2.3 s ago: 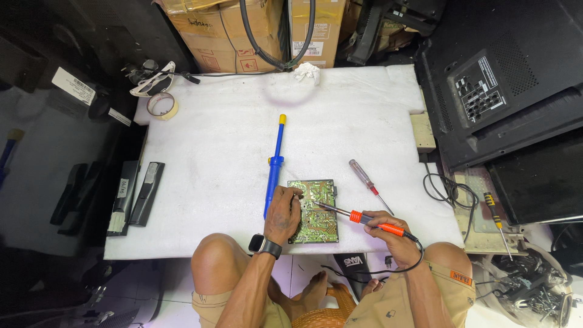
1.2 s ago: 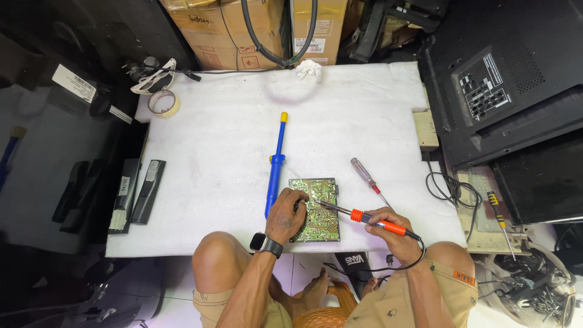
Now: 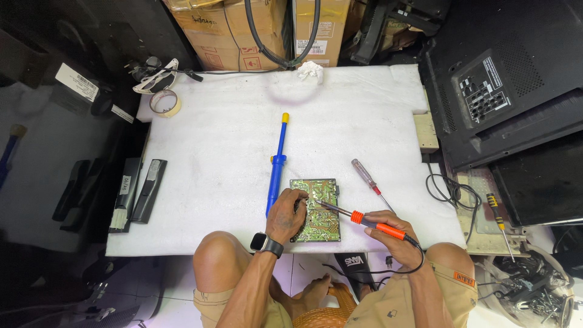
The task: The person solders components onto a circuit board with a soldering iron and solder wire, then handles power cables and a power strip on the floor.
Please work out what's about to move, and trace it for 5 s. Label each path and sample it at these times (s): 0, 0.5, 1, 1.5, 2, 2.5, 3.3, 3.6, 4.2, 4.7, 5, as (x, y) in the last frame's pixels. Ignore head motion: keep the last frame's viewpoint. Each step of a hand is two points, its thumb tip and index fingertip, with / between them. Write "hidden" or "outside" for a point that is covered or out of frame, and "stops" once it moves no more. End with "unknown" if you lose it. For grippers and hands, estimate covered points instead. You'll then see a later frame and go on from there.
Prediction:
orange-handled soldering iron: (362, 219) (363, 219) (363, 217) (364, 217) (365, 214) (363, 216) (363, 217) (363, 216) (361, 219) (354, 234) (350, 238)
right hand: (366, 232)/(367, 220) (366, 231)/(368, 219) (366, 228)/(367, 217) (369, 221)/(370, 213) (372, 214)/(370, 212) (368, 222)/(369, 210) (367, 229)/(368, 217) (367, 226)/(369, 213) (364, 228)/(368, 216) (357, 244)/(359, 234) (351, 250)/(355, 240)

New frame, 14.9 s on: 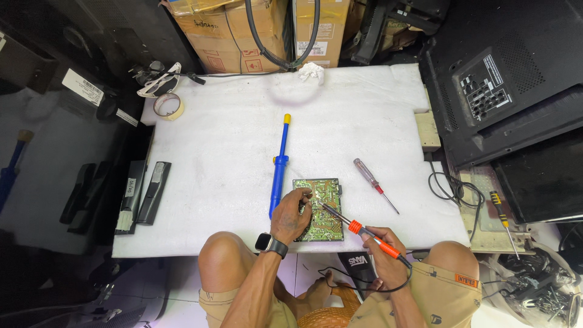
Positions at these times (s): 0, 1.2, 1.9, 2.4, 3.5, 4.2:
right hand: (366, 236)/(366, 229) (367, 226)/(367, 222) (369, 224)/(370, 221) (363, 234)/(366, 223) (369, 223)/(369, 222) (372, 221)/(371, 226)

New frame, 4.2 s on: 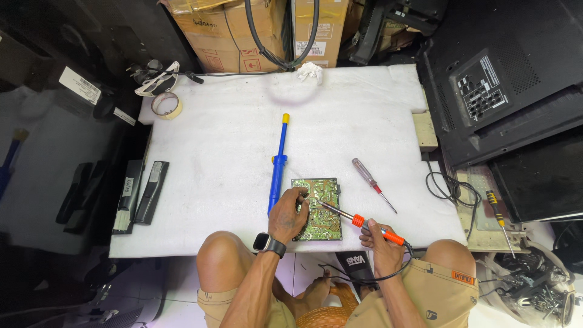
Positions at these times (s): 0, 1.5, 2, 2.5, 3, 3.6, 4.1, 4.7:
orange-handled soldering iron: (362, 222) (365, 222) (386, 252) (390, 267) (581, 219) (409, 218) (334, 209) (321, 200)
thin piece of solder wire: (299, 177) (299, 177) (299, 180) (298, 181) (309, 181) (306, 185) (286, 195) (286, 179)
left hand: (305, 201)/(306, 193) (305, 202)/(306, 194) (306, 202)/(306, 197) (309, 200)/(308, 198) (309, 200)/(307, 197) (303, 203)/(310, 195) (282, 203)/(280, 180) (297, 204)/(297, 187)
right hand: (370, 220)/(370, 225) (374, 223)/(373, 222) (395, 249)/(391, 252) (395, 263)/(396, 265) (570, 242)/(582, 224) (405, 245)/(392, 222) (334, 225)/(339, 211) (324, 216)/(322, 206)

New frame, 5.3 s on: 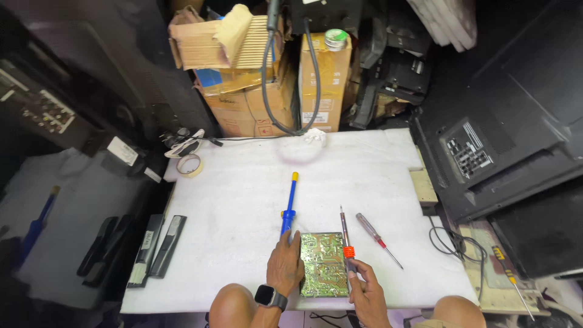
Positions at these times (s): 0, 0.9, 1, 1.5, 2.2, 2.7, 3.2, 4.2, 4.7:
orange-handled soldering iron: (349, 254) (566, 238) outside (519, 308) (503, 277) (495, 268) stops
solder spool with green label: (335, 39) (335, 39) (335, 39) (335, 39) (335, 39) (335, 39) (334, 39) (290, 225) (283, 231)
left hand: (295, 260)/(297, 233) (437, 290)/(434, 266) (444, 296)/(442, 273) (380, 297)/(376, 281) (334, 275)/(327, 255) (289, 245)/(251, 220) (285, 248)/(251, 220) (275, 238)/(251, 220) (281, 247)/(251, 219)
right hand: (351, 275)/(348, 261) (577, 262)/outside outside (521, 327)/(529, 317) (504, 291)/(516, 280) (360, 161)/(364, 149) (323, 64)/(330, 31) (290, 235)/(285, 223) (366, 239)/(375, 228)

